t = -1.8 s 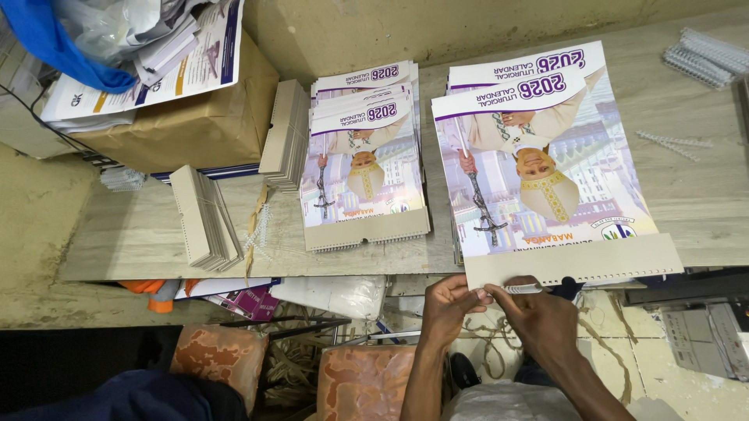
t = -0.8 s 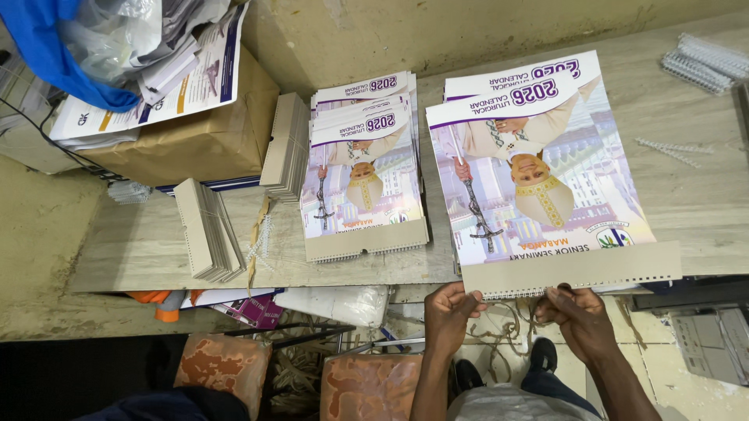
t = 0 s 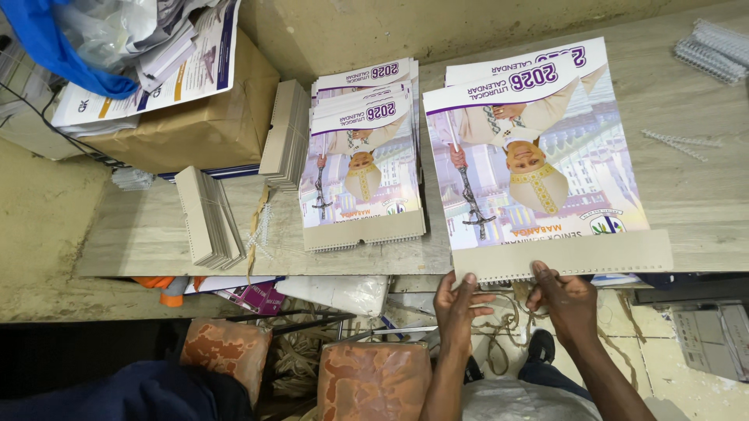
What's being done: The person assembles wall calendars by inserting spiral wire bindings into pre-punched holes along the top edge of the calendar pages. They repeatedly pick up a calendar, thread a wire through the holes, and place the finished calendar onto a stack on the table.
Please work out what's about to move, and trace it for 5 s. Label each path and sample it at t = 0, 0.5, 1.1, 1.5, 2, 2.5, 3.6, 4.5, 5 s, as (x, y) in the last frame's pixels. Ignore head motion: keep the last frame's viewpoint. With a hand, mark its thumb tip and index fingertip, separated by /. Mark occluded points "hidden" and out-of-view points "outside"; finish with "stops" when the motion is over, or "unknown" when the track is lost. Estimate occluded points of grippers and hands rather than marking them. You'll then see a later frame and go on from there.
2026 wall calendar with cardboard header: (536, 181) (538, 168) (548, 162) (553, 159) (547, 161) (549, 160) (546, 160) (543, 174) (542, 174)
white spiral binding wire: (501, 282) (489, 285) (483, 288) (484, 286) (486, 289) (485, 288) (488, 284) stops
white spiral binding wire: (693, 140) (693, 140) (693, 140) (693, 140) (663, 102) (663, 110) outside (608, 279) (608, 271)
left hand: (475, 284)/(455, 279) (482, 283)/(488, 295) (478, 285)/(485, 296) (481, 282)/(488, 295) (481, 285)/(489, 296) (483, 286)/(490, 298) (529, 279)/(532, 289) (551, 276)/(565, 291) (563, 283)/(564, 289)
right hand: (535, 272)/(531, 294) (668, 135)/(692, 129) (712, 150)/(703, 140) (697, 142)/(685, 134) (648, 120)/(655, 110) (651, 127)/(649, 125) (707, 168)/(679, 192) (571, 288)/(585, 311) (575, 287)/(583, 302)

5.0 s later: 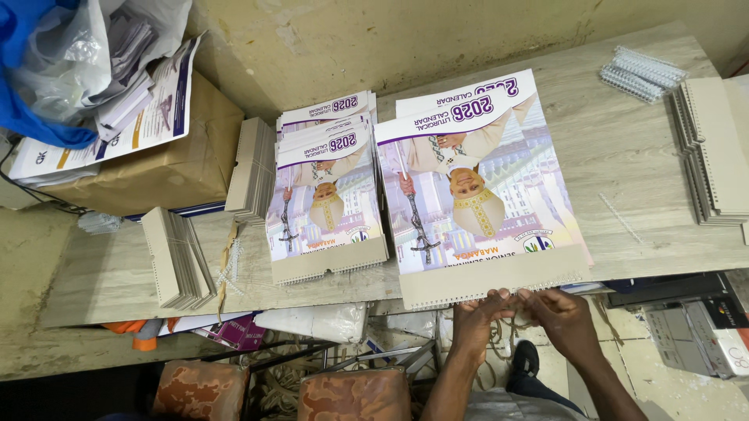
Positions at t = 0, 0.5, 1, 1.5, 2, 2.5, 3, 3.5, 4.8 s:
2026 wall calendar with cardboard header: (474, 199) (476, 197) (477, 193) (479, 193) (479, 195) (452, 217) (303, 218) (310, 211) (310, 211)
white spiral binding wire: (445, 303) (446, 302) (439, 298) (439, 298) (440, 297) (404, 300) (282, 296) (289, 283) (289, 283)
white spiral binding wire: (548, 285) (552, 286) (542, 285) (539, 285) (545, 287) (496, 317) (350, 280) (347, 270) (347, 270)
left hand: (510, 299)/(513, 304) (513, 294)/(517, 309) (509, 293)/(513, 303) (505, 292)/(510, 298) (502, 284)/(519, 305) (393, 296)/(397, 307) (278, 288)/(281, 295) (458, 286)/(451, 262) (456, 276)/(457, 257)
right hand: (524, 301)/(532, 316) (529, 297)/(520, 302) (551, 290)/(563, 303) (567, 282)/(564, 291) (551, 286)/(534, 301) (507, 310)/(494, 346) (354, 275)/(347, 293) (388, 331)/(395, 317) (472, 276)/(508, 287)

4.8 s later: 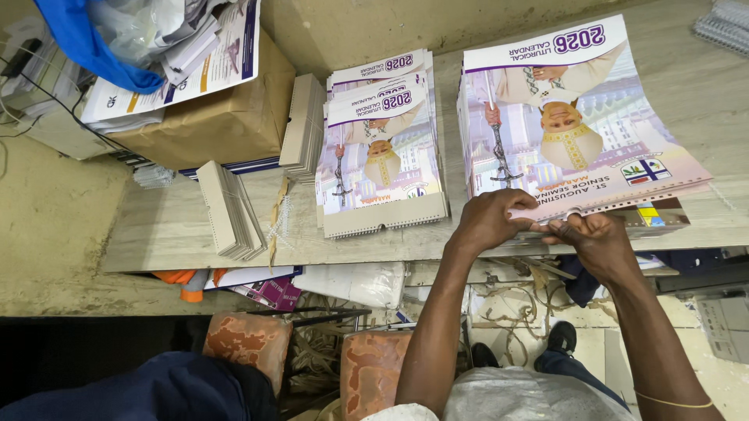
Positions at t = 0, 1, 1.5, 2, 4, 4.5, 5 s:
2026 wall calendar: (568, 123) (567, 123) (553, 125) (580, 124) (577, 161) stops
punched cardboard strip: hidden hidden hidden hidden (678, 189) (611, 261) (605, 255)
left hand: (535, 231)/(536, 212) (541, 230)/(538, 211) (501, 197)/(507, 203) (559, 209)/(548, 219) (509, 275)/(516, 292) (499, 276)/(510, 282) (494, 275)/(500, 295)
right hand: (553, 232)/(599, 242) (555, 227)/(556, 228) (632, 202)/(593, 201) outside/(646, 152) outside (739, 288)/(664, 237) (701, 270)/(599, 217)

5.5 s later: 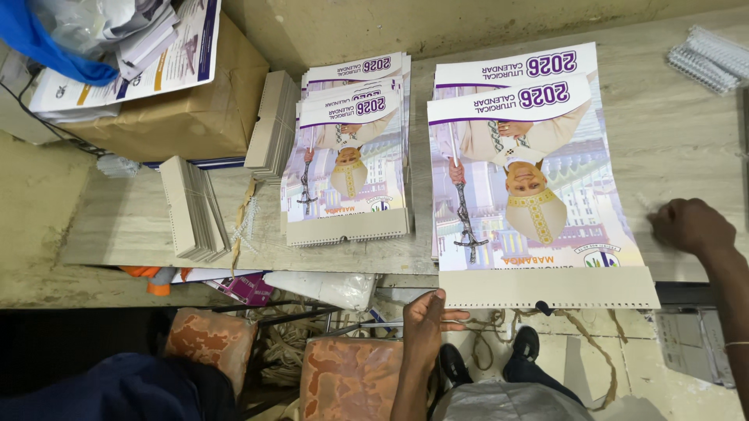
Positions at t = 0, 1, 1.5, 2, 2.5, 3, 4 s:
2026 wall calendar: (529, 187) (526, 195) (522, 192) (527, 192) (530, 182) (514, 190) (513, 191)
punched cardboard strip: (548, 288) (549, 287) (542, 287) (544, 287) (538, 279) (517, 290) (517, 287)
white spiral binding wire: (650, 208) (482, 319) (492, 304) (486, 301) (481, 293) (464, 300) (466, 295)
bunch of white spiral wires: (706, 64) (706, 64) (706, 64) (706, 64) (706, 64) (721, 49) (628, 119)
left hand: (445, 297)/(455, 309) (449, 297)/(458, 310) (455, 302)/(461, 305) (455, 301)/(459, 306) (486, 297)/(497, 307) (468, 301)/(471, 313) (467, 292)/(468, 313)
right hand: (653, 215)/(667, 232) (465, 318)/(466, 313) (475, 306)/(469, 318) (520, 300)/(509, 312) (525, 307)/(513, 363) (712, 77)/(714, 65) (625, 128)/(649, 99)

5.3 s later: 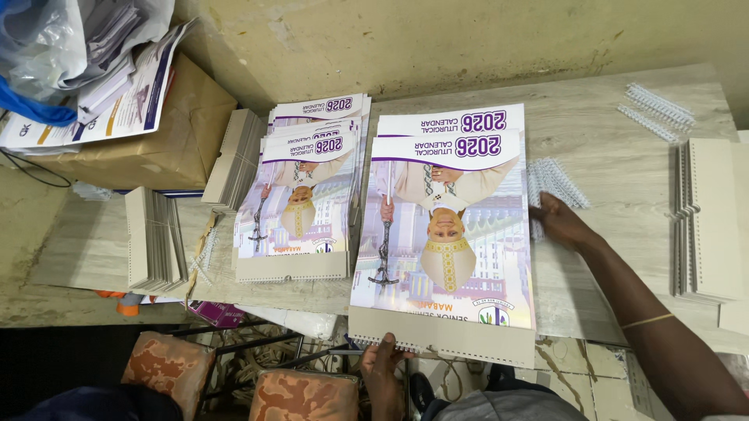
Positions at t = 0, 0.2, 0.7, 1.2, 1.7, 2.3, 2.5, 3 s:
bunch of white spiral wires: (552, 187) (583, 161) (601, 151) stops
white spiral binding wire: hidden hidden (559, 229) (557, 206) (585, 236) (585, 236) (564, 232) (616, 217)
right hand: (522, 210)/(551, 213) (567, 179)/(571, 178) (627, 231)/(626, 222) (557, 216)/(553, 218) (632, 245)/(636, 220) (602, 257)/(599, 237) (563, 247)/(577, 242) (610, 206)/(615, 190)

